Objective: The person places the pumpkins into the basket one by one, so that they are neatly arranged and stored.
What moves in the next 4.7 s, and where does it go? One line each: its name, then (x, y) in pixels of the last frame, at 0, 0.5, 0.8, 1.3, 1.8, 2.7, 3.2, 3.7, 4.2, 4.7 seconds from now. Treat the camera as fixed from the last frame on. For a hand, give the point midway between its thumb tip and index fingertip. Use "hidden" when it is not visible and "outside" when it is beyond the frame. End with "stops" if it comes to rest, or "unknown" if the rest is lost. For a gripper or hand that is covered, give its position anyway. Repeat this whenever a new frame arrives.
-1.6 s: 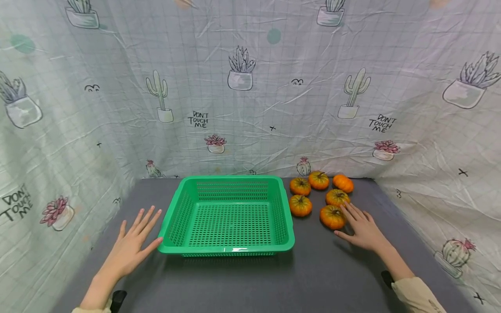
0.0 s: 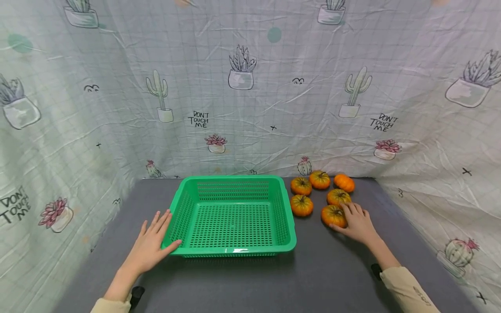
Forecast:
small orange pumpkin: (334, 217) (334, 217) (334, 218) (334, 217) (334, 218) (328, 218) (322, 215) (313, 210) (297, 200) (286, 197)
right hand: (335, 215) (334, 217) (334, 218) (333, 217) (331, 217) (323, 218) (317, 215) (308, 209) (292, 200) (281, 196)

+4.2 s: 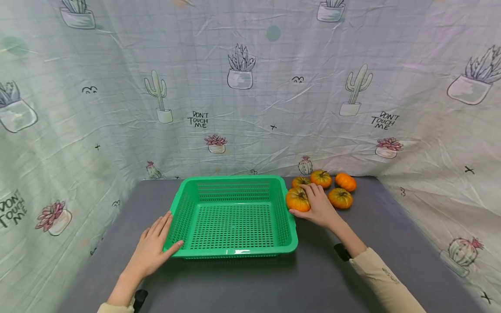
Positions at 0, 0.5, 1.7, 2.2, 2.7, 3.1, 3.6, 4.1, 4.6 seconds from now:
small orange pumpkin: (298, 200) (287, 197) (268, 194) (267, 193) (265, 195) (265, 195) (264, 207) stops
right hand: (293, 200) (281, 196) (262, 195) (261, 193) (259, 197) (259, 196) (260, 201) (263, 202) (268, 200)

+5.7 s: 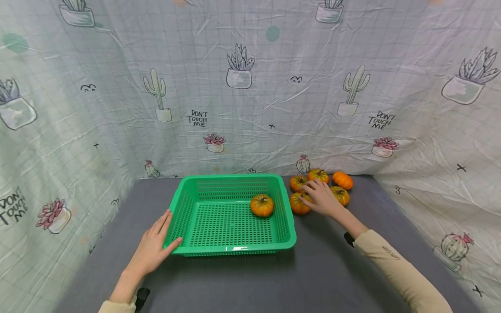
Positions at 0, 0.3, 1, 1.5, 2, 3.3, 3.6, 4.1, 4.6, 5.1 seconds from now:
small orange pumpkin: (343, 180) (343, 180) (343, 180) (342, 180) (341, 180) (349, 184) (352, 185) (354, 187) stops
right hand: (299, 196) (312, 194) (336, 183) (341, 182) (342, 181) (345, 185) (347, 185) (350, 188) (353, 189) (355, 187)

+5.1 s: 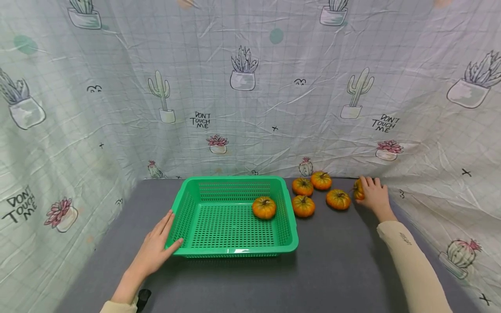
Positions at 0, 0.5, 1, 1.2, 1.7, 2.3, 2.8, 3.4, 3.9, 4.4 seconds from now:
small orange pumpkin: (361, 190) (361, 188) (359, 188) (355, 191) (345, 196) (329, 203) (312, 206) (293, 210) (279, 216) (272, 220)
right hand: (358, 189) (358, 188) (355, 189) (352, 192) (341, 197) (324, 204) (307, 205) (288, 210) (272, 215) (266, 220)

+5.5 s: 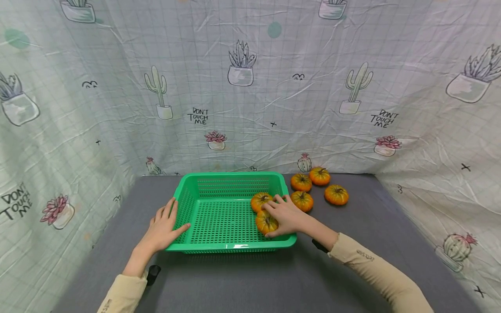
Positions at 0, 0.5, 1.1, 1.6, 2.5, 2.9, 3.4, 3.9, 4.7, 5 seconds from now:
right hand: (262, 224) (262, 224) (266, 223) (266, 224) (280, 218) (286, 214) (298, 203) (305, 197) (302, 195) (300, 198)

